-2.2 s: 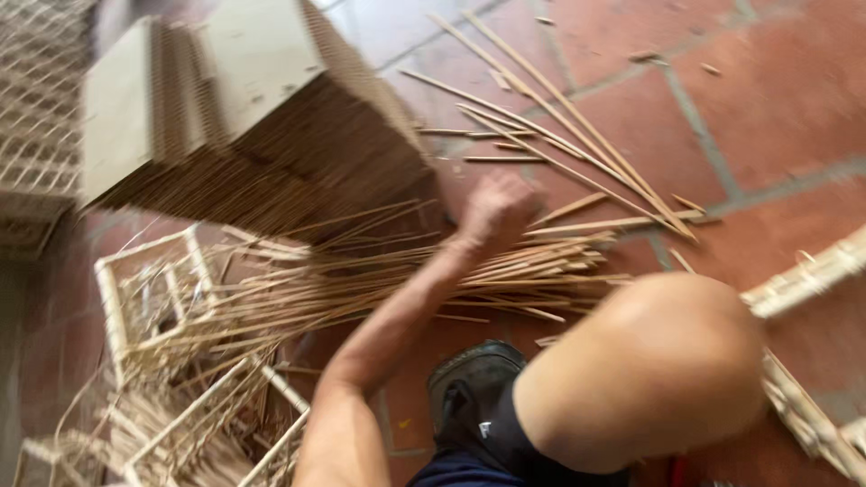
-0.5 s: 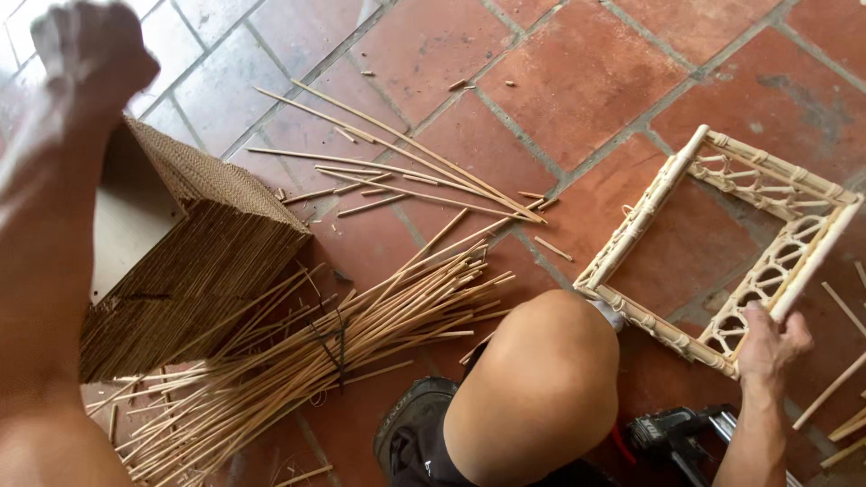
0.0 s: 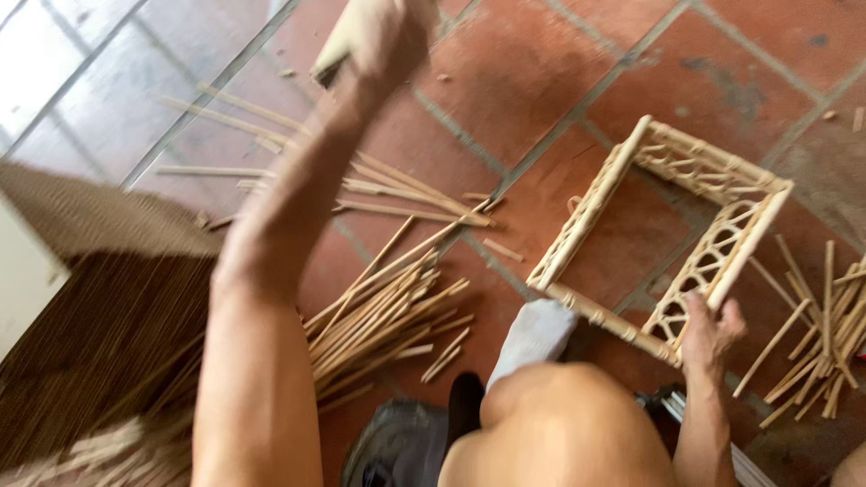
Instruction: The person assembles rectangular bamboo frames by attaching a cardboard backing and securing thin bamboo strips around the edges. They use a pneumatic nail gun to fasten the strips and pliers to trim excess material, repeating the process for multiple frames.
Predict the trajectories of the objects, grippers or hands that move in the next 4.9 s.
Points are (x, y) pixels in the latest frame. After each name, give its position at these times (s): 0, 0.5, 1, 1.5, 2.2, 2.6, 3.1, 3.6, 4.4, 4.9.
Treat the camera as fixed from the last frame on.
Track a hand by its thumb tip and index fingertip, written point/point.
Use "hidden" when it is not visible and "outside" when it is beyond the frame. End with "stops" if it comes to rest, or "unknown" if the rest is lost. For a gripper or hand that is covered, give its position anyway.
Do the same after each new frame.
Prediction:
rectangular bamboo frame: (663, 243) (658, 241) (650, 245) (650, 245) (650, 245) (642, 241) (627, 246) (626, 243) (608, 257) (620, 255)
cardboard backing board: hidden (478, 94) (477, 104) (482, 130) (683, 271) (685, 268) (670, 273) (680, 241) (660, 232) (663, 231)
right hand: (692, 296)/(708, 302) (703, 277)/(715, 277) (589, 209)/(596, 187) (517, 163)/(539, 154) (717, 353)/(743, 331) (710, 353)/(739, 334) (693, 358)/(733, 333) (673, 247)/(730, 212) (631, 237)/(654, 206) (629, 235)/(650, 205)

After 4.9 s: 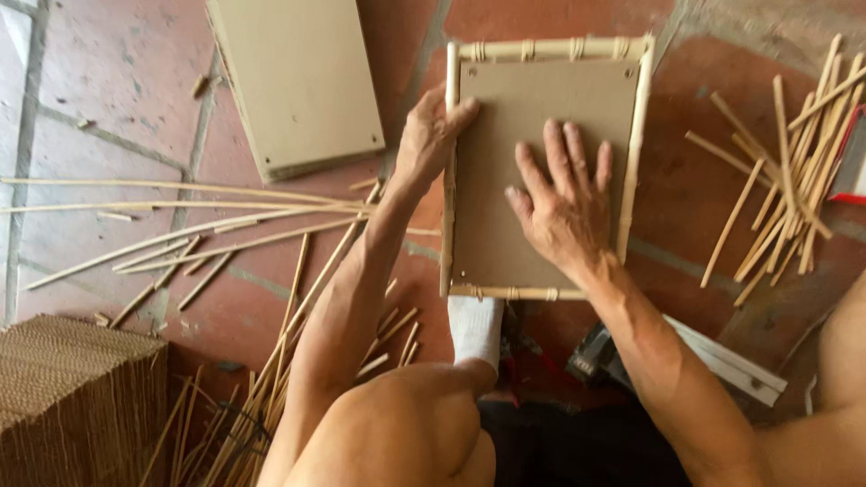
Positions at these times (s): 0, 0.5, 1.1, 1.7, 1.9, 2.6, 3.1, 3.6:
rectangular bamboo frame: (544, 170) (545, 179) (544, 189) (526, 200) (523, 198) (523, 184) (536, 189) (531, 183)
cardboard backing board: (544, 173) (542, 193) (543, 177) (538, 182) (537, 185) (540, 180) (555, 180) (544, 187)
left hand: (472, 102)/(460, 91) (466, 126)/(470, 131) (468, 117)/(464, 128) (464, 125)/(469, 114) (461, 133)/(467, 121) (471, 138)/(469, 110) (477, 136)/(481, 104) (477, 143)/(471, 126)
right hand: (508, 193)/(521, 149) (509, 201)/(519, 158) (456, 157)/(485, 177) (625, 155)/(643, 111) (623, 158)/(637, 110) (632, 149)/(636, 109) (635, 147)/(649, 103) (619, 148)/(637, 128)

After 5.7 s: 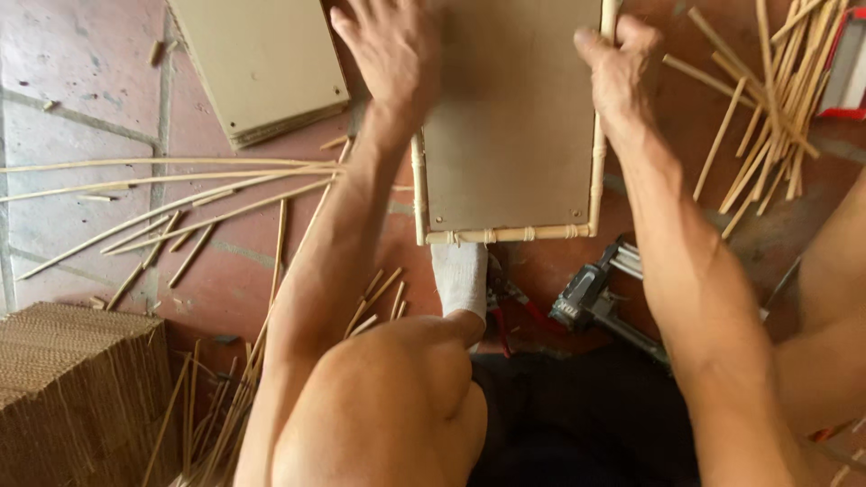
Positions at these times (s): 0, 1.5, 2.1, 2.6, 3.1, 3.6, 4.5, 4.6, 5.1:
rectangular bamboo frame: (511, 108) (496, 100) (493, 107) (498, 110) (501, 109) (496, 114) (484, 126) (488, 120) (501, 109)
cardboard backing board: (511, 108) (499, 102) (496, 110) (501, 111) (504, 110) (497, 117) (485, 128) (488, 124) (501, 111)
short thin bamboo strip: (719, 139) (719, 139) (719, 139) (719, 139) (719, 139) (719, 139) (695, 171) (705, 107) outside
right hand: (582, 35)/(603, 37) outside outside (453, 12)/outside (460, 13)/outside (527, 16)/outside (688, 171)/(697, 168) (698, 135)/(705, 126) outside

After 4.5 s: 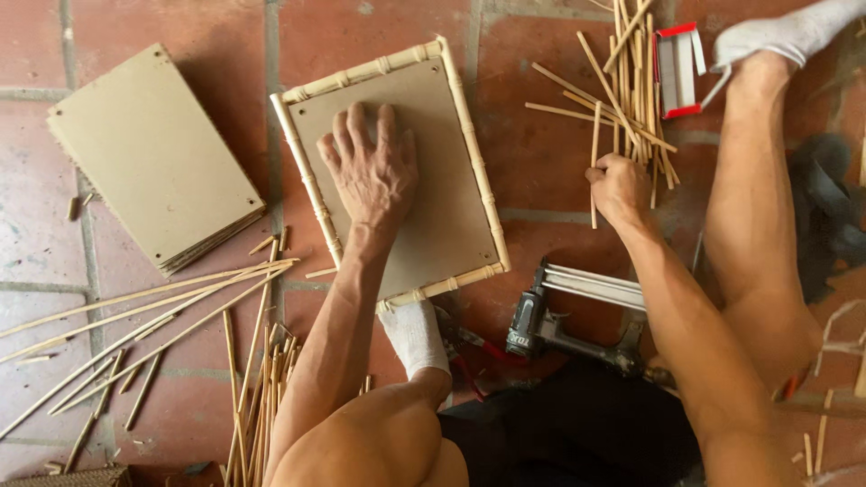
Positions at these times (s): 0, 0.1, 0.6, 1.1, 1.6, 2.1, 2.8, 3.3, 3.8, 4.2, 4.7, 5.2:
rectangular bamboo frame: (392, 176) (395, 170) (403, 158) (394, 168) (399, 168) (390, 170) stops
cardboard backing board: (394, 177) (396, 173) (404, 159) (395, 172) (401, 171) (391, 174) stops
short thin bamboo strip: (595, 164) (576, 110) (326, 43) (336, 61) (343, 62) (334, 68) (328, 74) (320, 65) (320, 72) (319, 72) (313, 71) (291, 78)
pneumatic nail gun: (579, 322) (579, 322) (579, 322) (579, 322) (579, 322) (579, 322) (607, 217) (497, 105) (491, 111) (474, 116) (474, 113) (435, 123)
left hand: (408, 138)/(385, 108) (411, 138)/(386, 101) (406, 108)/(373, 90) (405, 122)/(365, 94) (411, 110)/(356, 66) (407, 113)/(351, 69) (396, 106)/(349, 66) (399, 104)/(350, 63) (400, 108)/(351, 66) (391, 109)/(348, 64) (358, 119)/(312, 79) (335, 126)/(301, 83)
right hand: (588, 166)/(594, 161) (580, 135)/(582, 126) (365, 49)/(365, 50) (445, 44)/(449, 26) (431, 46)/(440, 40) (538, 151)/(538, 126) (579, 251)/(596, 207) (465, 136)/(488, 106) (463, 138)/(482, 120) (470, 128)/(462, 114) (462, 135)/(458, 119) (434, 145)/(416, 136)

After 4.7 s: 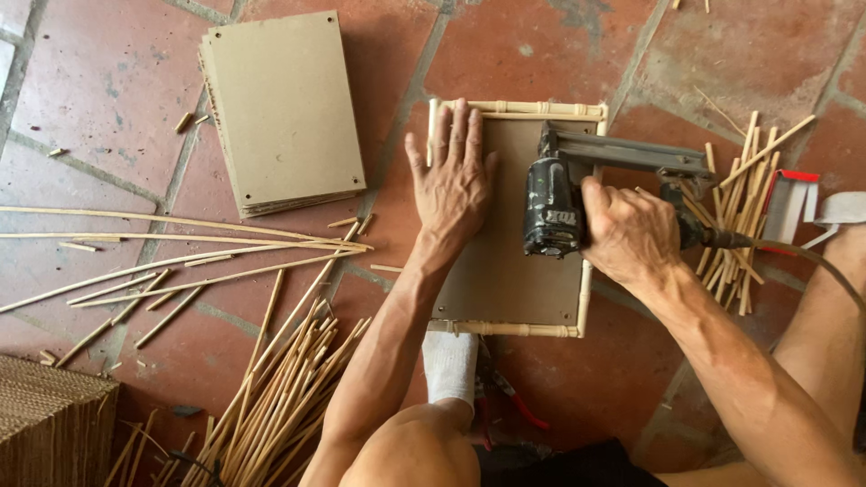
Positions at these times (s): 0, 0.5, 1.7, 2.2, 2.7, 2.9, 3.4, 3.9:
rectangular bamboo frame: (511, 219) (509, 215) (501, 216) (498, 231) (500, 223) (497, 225) (493, 231) (496, 256)
cardboard backing board: (511, 222) (509, 219) (501, 220) (497, 234) (500, 225) (497, 226) (494, 232) (495, 259)
short thin bamboo strip: (520, 116) (514, 114) (510, 116) (506, 129) (509, 127) (505, 133) (505, 138) (506, 167)
pneumatic nail gun: (605, 192) (558, 186) (520, 183) (651, 384) (622, 402) (618, 408) stops
left hand: (500, 159)/(475, 109) (475, 156)/(465, 108) (449, 160)/(428, 104) (433, 165)/(404, 128) (436, 222)/(419, 197) (430, 231)/(411, 207) (447, 315)/(418, 270) (439, 369)/(409, 339)
right hand: (590, 209)/(595, 194) (561, 208)/(550, 194) (495, 194)/(503, 189) (624, 397)/(648, 356) (578, 422)/(606, 377) (573, 363)/(612, 327) (538, 324)/(570, 300) (537, 317)/(567, 293)

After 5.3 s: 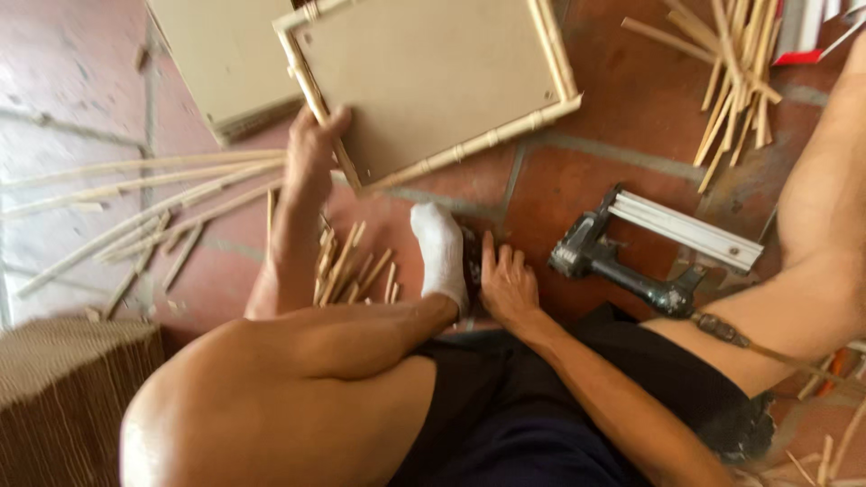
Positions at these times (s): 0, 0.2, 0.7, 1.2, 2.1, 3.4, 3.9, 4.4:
rectangular bamboo frame: (426, 74) (424, 70) (433, 98) (429, 100) (430, 115) (443, 113) (493, 19) (469, 86)
cardboard backing board: (426, 74) (421, 71) (430, 99) (428, 102) (427, 116) (440, 115) (493, 19) (469, 86)
short thin bamboo strip: (545, 41) (529, 17) (540, 54) (538, 60) (538, 62) (544, 68) (603, 130) (467, 201)
red-handled pliers: (474, 260) (517, 269) (624, 171) (594, 160) (603, 193) stops
left hand: (347, 112)/(346, 110) (341, 117)/(344, 110) (358, 146)/(353, 130) (356, 151)/(349, 131) (367, 155)/(354, 140) (374, 150)/(364, 133) outside (460, 4)/outside
right hand: (486, 279)/(493, 233) (519, 266)/(513, 244) (621, 132)/(626, 126) (599, 142)/(604, 124) (555, 131)/(571, 130) (560, 109)/(569, 129) (549, 187)/(535, 190) (437, 252)/(426, 248)

